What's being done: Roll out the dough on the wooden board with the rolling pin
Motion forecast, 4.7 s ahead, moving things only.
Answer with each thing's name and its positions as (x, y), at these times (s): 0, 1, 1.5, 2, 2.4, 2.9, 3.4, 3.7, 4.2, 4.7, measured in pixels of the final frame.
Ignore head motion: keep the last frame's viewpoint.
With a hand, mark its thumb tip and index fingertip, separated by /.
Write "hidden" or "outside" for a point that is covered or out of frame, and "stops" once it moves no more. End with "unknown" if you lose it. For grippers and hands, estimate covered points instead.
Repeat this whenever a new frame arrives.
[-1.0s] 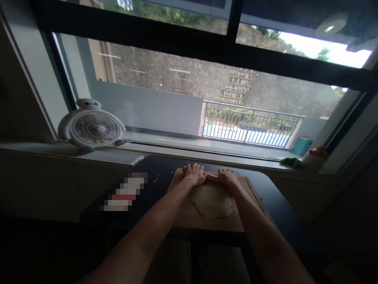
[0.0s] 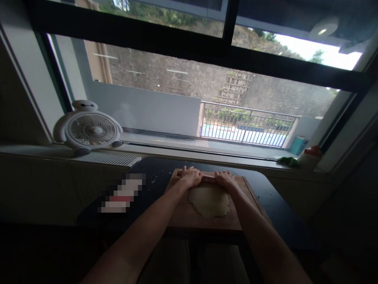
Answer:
wooden rolling pin with red label: (207, 177) (205, 184) (187, 193) (193, 196) (191, 195) (193, 197) (190, 194) (193, 198) (191, 195) (196, 202)
left hand: (203, 174)/(201, 176) (199, 184)/(197, 179) (167, 196)/(169, 194) (171, 194)/(171, 195) (174, 192)/(173, 200) (172, 192)/(168, 195) (171, 193)/(169, 199) stops
right hand: (216, 175)/(217, 177) (218, 178)/(216, 179) (213, 175)/(212, 182) (223, 189)/(218, 188) (213, 177)/(212, 180) (220, 188)/(216, 185) (208, 170)/(208, 171) (221, 190)/(217, 187) (210, 179)/(209, 178) (222, 203)/(221, 190)

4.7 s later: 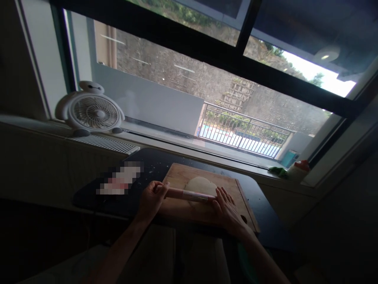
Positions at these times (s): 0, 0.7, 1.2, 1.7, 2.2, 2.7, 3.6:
wooden rolling pin with red label: (191, 196) (189, 192) (186, 187) (194, 196) (185, 192) (197, 200) (201, 202)
left hand: (169, 184)/(166, 189) (171, 185)/(167, 188) (169, 186)/(168, 189) (178, 199)/(175, 199) (175, 203)/(174, 194) (185, 218)/(188, 205) (195, 239)/(200, 216)
right hand: (215, 200)/(215, 188) (211, 187)/(208, 183) (204, 166)/(203, 165) (216, 180)/(213, 176) (195, 165)/(197, 162) (210, 177)/(208, 173) (202, 172)/(203, 168)

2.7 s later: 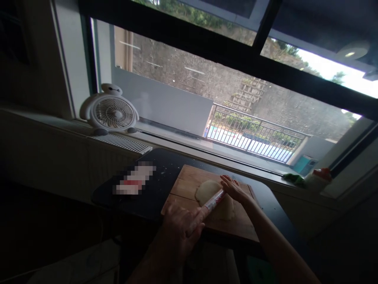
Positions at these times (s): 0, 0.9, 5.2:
wooden rolling pin with red label: (210, 205) (214, 208) (223, 206)
left hand: (200, 225)/(203, 211) (211, 249)/(216, 224) (211, 185)/(209, 179)
right hand: (222, 182)/(220, 176) (214, 175)/(215, 170) (236, 221)/(233, 210)

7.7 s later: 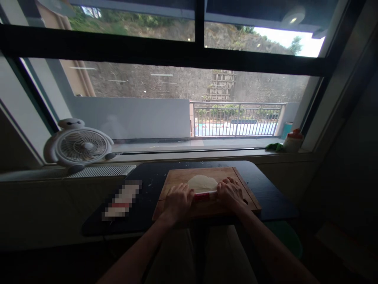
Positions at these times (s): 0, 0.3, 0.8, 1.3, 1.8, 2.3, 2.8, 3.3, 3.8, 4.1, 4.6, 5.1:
wooden rolling pin with red label: (204, 196) (202, 187) (206, 201) (202, 186) (203, 198) (202, 187) (200, 196) (195, 198) (195, 196) (195, 198) (197, 199) (197, 202)
left hand: (192, 191)/(191, 188) (192, 177)/(190, 177) (193, 199)/(191, 193) (193, 175)/(190, 176) (193, 194)/(191, 192) (196, 182)/(192, 181) (188, 206)/(190, 194) (188, 208)/(192, 197) (188, 208)/(188, 200) (187, 210)/(189, 200) (188, 214)/(191, 203) (185, 216)/(189, 205)

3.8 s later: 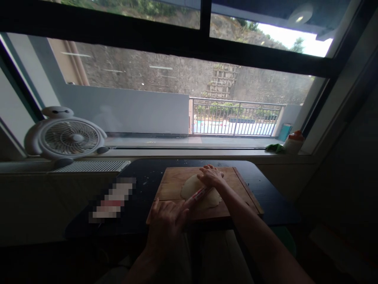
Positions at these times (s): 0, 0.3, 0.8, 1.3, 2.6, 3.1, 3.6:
wooden rolling pin with red label: (194, 198) (194, 200) (196, 202) (197, 205) (193, 193) (196, 200) (197, 179)
left hand: (187, 212)/(187, 203) (186, 214)/(188, 202) (187, 219)/(190, 207) (184, 221)/(188, 208) (178, 197)/(180, 195) (181, 201)/(183, 200) (186, 170)/(182, 175)
right hand: (199, 175)/(200, 172) (199, 176)/(201, 170) (204, 178)/(203, 173) (212, 187)/(210, 186) (202, 173)/(203, 174) (211, 187)/(209, 181) (209, 161)/(207, 164)

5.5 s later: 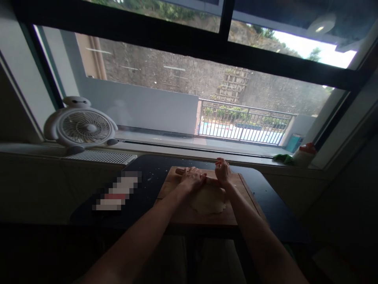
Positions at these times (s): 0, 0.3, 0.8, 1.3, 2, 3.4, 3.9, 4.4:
wooden rolling pin with red label: (204, 177) (202, 190) (201, 179) (203, 193) (214, 192) (231, 197) (220, 202) (218, 180)
left hand: (205, 176)/(202, 178) (196, 196)/(200, 185) (198, 172)/(196, 173) (198, 199)/(200, 187) (204, 183)/(204, 178) unknown
right hand: (219, 167)/(217, 161) (219, 183)/(214, 173) (214, 168)/(212, 165) (219, 193)/(218, 184) (232, 204)/(227, 194) (249, 212)/(245, 201) (244, 215)/(238, 204) (225, 175)/(222, 176)

